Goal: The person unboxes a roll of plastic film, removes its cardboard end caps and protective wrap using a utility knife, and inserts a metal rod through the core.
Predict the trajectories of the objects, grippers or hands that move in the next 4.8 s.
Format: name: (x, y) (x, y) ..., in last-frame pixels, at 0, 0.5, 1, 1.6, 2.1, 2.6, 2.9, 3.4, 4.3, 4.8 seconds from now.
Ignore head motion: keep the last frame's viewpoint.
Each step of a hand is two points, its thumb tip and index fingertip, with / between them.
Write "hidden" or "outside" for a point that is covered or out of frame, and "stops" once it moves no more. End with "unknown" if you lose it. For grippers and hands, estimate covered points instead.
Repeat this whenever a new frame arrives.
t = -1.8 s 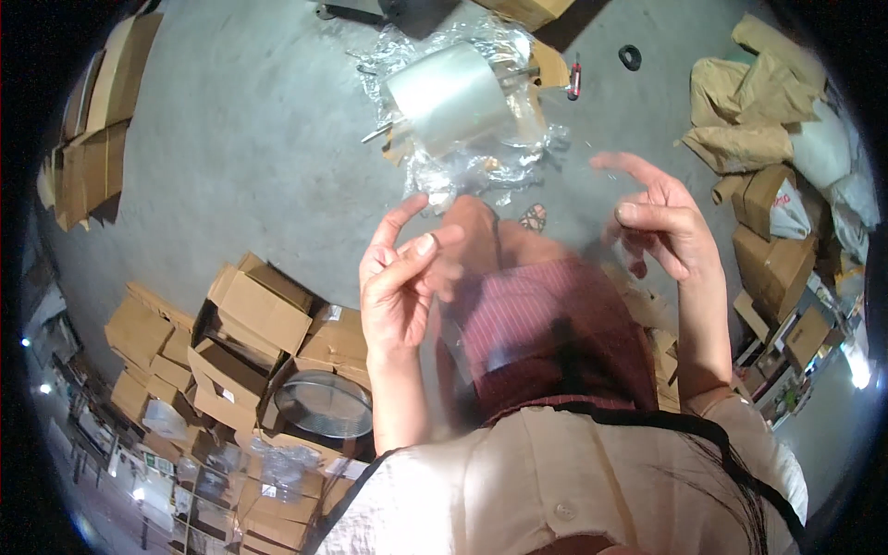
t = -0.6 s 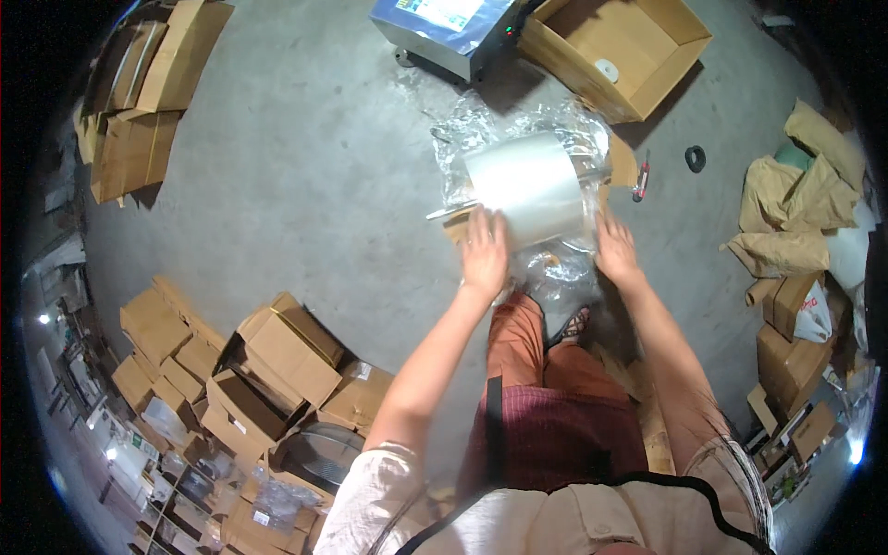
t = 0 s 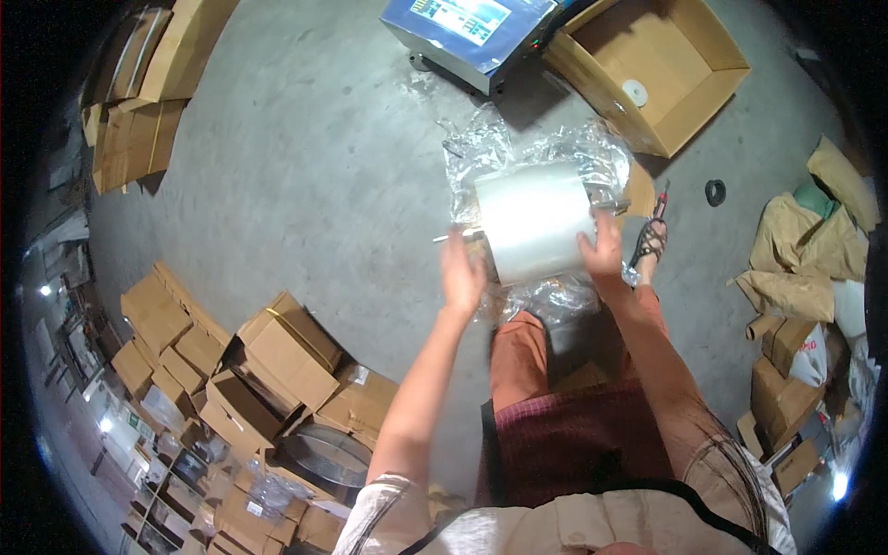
roll of clear plastic film: (536, 222) (524, 222) (501, 231) (510, 234) (511, 234) (504, 232) (516, 226) (515, 229) (514, 229) (498, 237)
metal rod: (461, 234) (612, 205) (575, 210) (577, 219) (578, 226) (606, 215) (609, 213) stops
metal collar with black knob: hidden hidden (576, 205) (580, 213) (581, 221) (568, 210) (565, 209) (572, 221) (572, 228) (569, 231)
left hand: (487, 265)/(468, 229) (481, 196)/(459, 189) (446, 244)/(440, 234) (446, 253)/(446, 238) (445, 270)/(444, 254) (445, 250)/(436, 240) (459, 206)/(467, 214) unknown
right hand: (582, 234)/(594, 211) (580, 221)/(576, 206) (583, 218)/(586, 210) (586, 217)/(588, 209) (590, 224)/(579, 212) (575, 228)/(571, 221) (574, 226)/(570, 222) (581, 233)/(576, 221) (583, 226)/(582, 222) (580, 229)/(575, 220)

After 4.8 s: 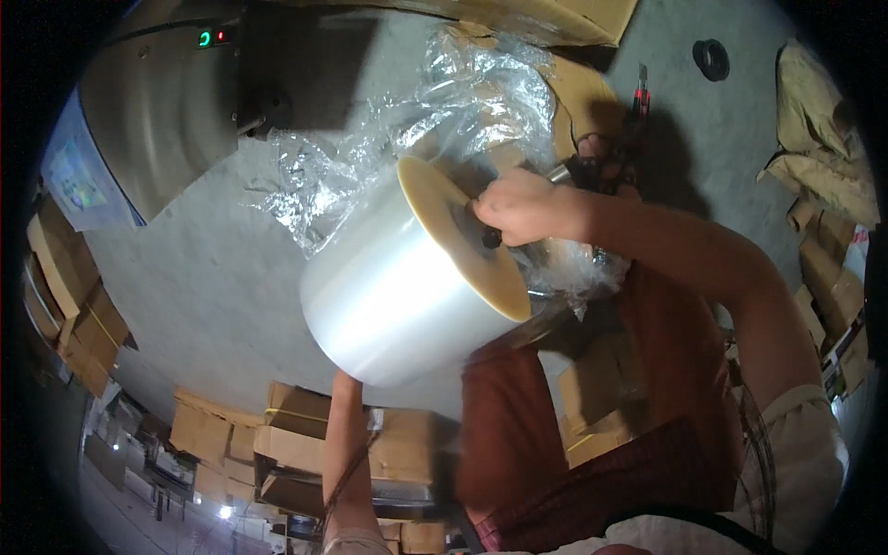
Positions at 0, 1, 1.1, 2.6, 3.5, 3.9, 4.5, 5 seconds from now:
roll of clear plastic film: (411, 273) (416, 270) (418, 270) (442, 260) (436, 268) (436, 268) (436, 268) (427, 263)
metal rod: (558, 175) (514, 205) (514, 205) (514, 205) (514, 205) (395, 236) (388, 255) (393, 259)
white plastic core plug: hidden hidden hidden outside (345, 266) (350, 294) (347, 308) (345, 314)
metal collar with black knob: hidden hidden hidden outside (395, 341) hidden hidden hidden
left hand: (354, 334)/(355, 312) (336, 339)/(341, 318) (343, 340)/(341, 323) (342, 342)/(310, 333) (378, 356)/(390, 351) (341, 312)/(351, 298) (337, 313)/(354, 312) (345, 324)/(340, 311)
right hand: (507, 226)/(495, 213) (487, 215)/(492, 209) (483, 213)/(486, 207) (365, 29)/outside (365, 322)/(353, 293) (342, 304)/(342, 275) (328, 316)/(329, 291) (286, 330)/(284, 318)

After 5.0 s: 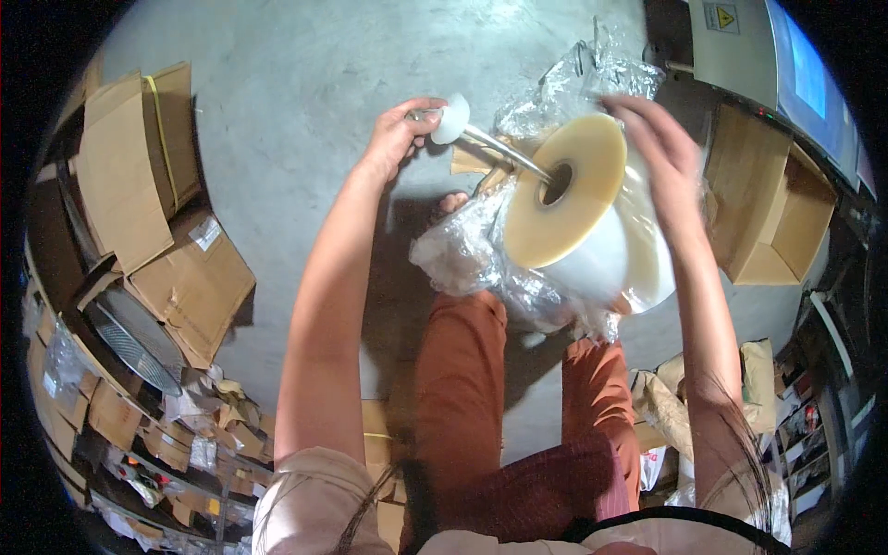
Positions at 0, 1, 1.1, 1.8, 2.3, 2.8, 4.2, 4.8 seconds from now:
metal rod: (505, 151) (511, 155) (505, 156) (469, 144) (471, 155) (478, 154) (495, 157) (496, 160)
white plastic core plug: (450, 119) (487, 129) (486, 130) (559, 170) (573, 182) (564, 179) (560, 185) (560, 185)
metal collar with black knob: hidden hidden hidden (513, 212) (518, 198) (522, 184) (449, 130) (466, 154)
left hand: (439, 123)/(445, 110) (474, 121)/(476, 111) (475, 126)/(476, 113) (528, 182)/(530, 181) (560, 183)/(558, 173) (555, 189)/(553, 178) (450, 133)/(452, 116) (471, 138)/(471, 133)
right hand: (627, 119)/(611, 102) (655, 266)/(654, 253) (644, 271)/(646, 257) (637, 272)/(636, 260) (655, 272)/(651, 259) (643, 261)/(641, 250) (643, 144)/(638, 127) (635, 181)/(634, 148)

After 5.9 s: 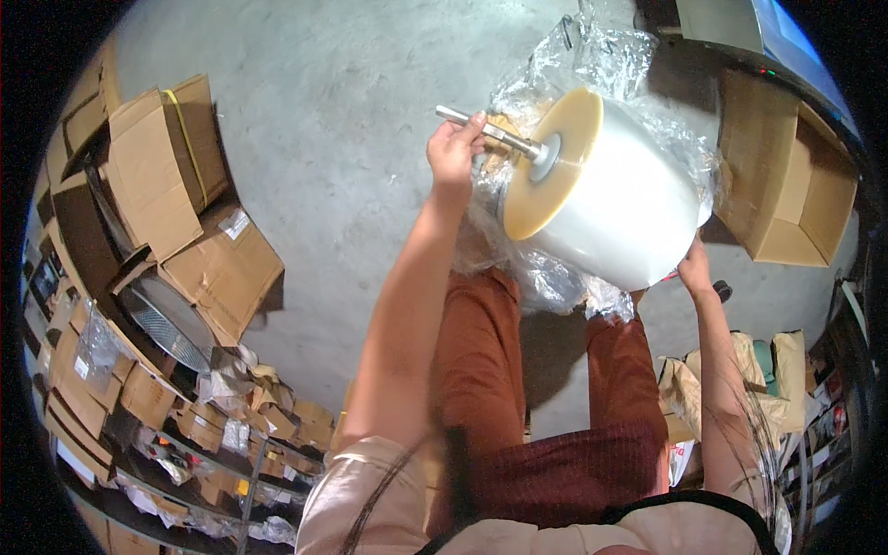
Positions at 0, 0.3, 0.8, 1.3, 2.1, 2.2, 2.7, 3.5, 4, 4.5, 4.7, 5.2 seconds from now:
metal rod: (488, 130) (486, 129) (483, 126) (487, 123) (483, 130) (479, 132) (476, 131) (468, 123) (478, 128) stops
metal collar with black knob: (480, 130) (492, 132) (520, 149) (531, 151) (526, 153) (525, 156) (516, 159) (535, 153) stops
left hand: (477, 112)/(477, 124) (496, 122)/(501, 132) (499, 123)/(505, 131) (526, 148)/(530, 151) (520, 148)/(520, 144) (517, 152)/(516, 146) (507, 162)/(511, 158) (531, 164)/(532, 142) (523, 176)/(513, 163) (526, 170)/(535, 155) (526, 166)/(532, 147) (526, 171)/(523, 154)
right hand: (674, 247)/(682, 230) (652, 240)/(658, 225) (659, 239)/(666, 227) (659, 236)/(670, 222) (645, 239)/(646, 221) (642, 239)/(645, 220) (641, 235)/(642, 219) (640, 237)/(643, 220) (636, 236)/(638, 217) (651, 239)/(652, 222) (735, 183)/(741, 167) (528, 142)/(520, 141)

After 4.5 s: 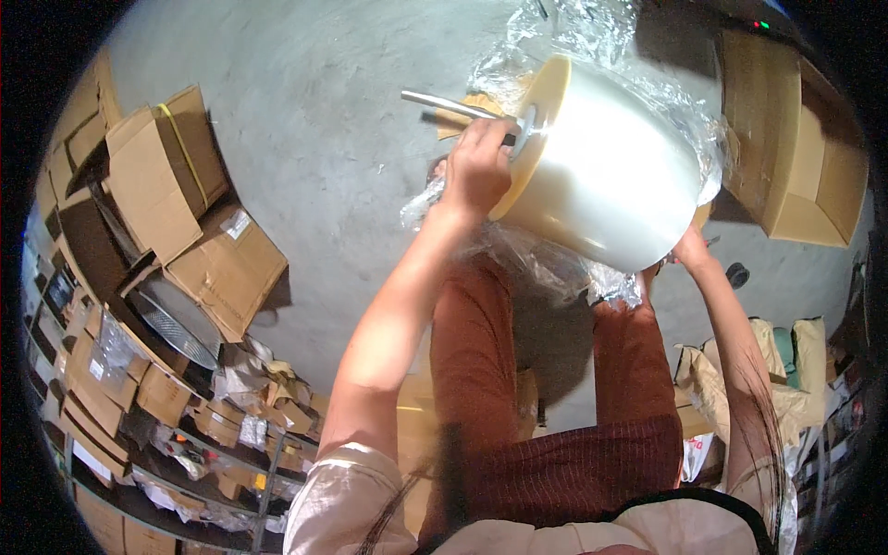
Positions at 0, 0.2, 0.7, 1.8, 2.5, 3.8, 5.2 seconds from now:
left hand: (506, 147)/(513, 129) (506, 142)/(510, 121) (508, 148)/(503, 130) (511, 133)/(517, 158) (513, 128)/(516, 150) (515, 131)/(497, 140) (527, 135)/(502, 144)
right hand: (657, 218)/(659, 200) (743, 151)/(748, 134) (511, 118)/(505, 119) (516, 120)/(506, 116) (512, 122)/(506, 119) (510, 123)/(508, 119) (511, 124)/(512, 114)

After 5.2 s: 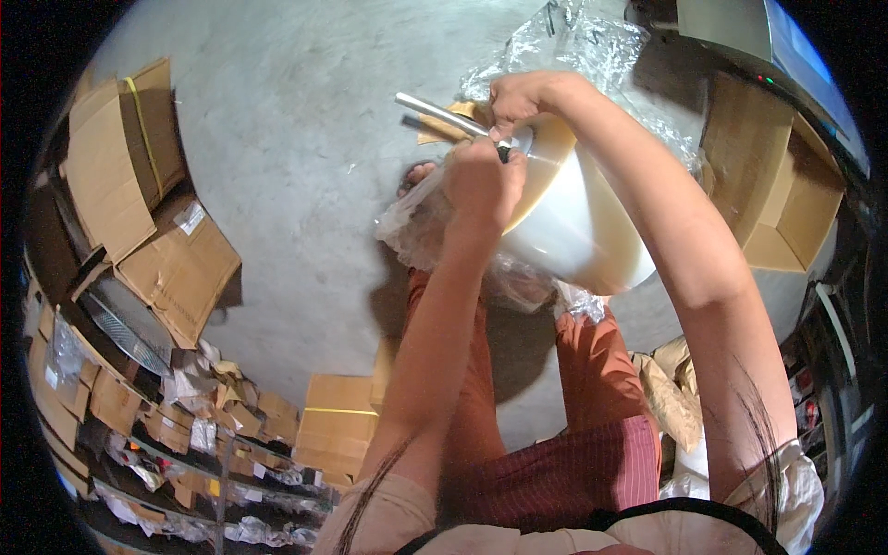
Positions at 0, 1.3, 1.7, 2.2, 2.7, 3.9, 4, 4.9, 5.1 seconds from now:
roll of clear plastic film: (576, 205) (548, 171) (552, 174) (545, 170) (551, 179) (560, 185) stops
metal rod: (443, 115) (614, 221) (613, 220) (620, 228) (626, 236) (423, 100) (426, 100) (416, 97) hidden
left hand: (520, 153)/(491, 157) (460, 136)/(465, 137) (487, 131)/(486, 146) (497, 111)/(488, 129) (517, 136)/(473, 129) (468, 151)/(495, 123) (465, 149)/(489, 119) (462, 141)/(474, 130) (461, 127)/(462, 117)
right hand: (501, 137)/(501, 126) (600, 226)/(608, 213) (603, 226)/(607, 204) (600, 224)/(596, 207) (609, 238)/(619, 222) (612, 228)/(617, 231) (614, 230)/(618, 232) (609, 225)/(615, 231) (610, 224)/(617, 229)

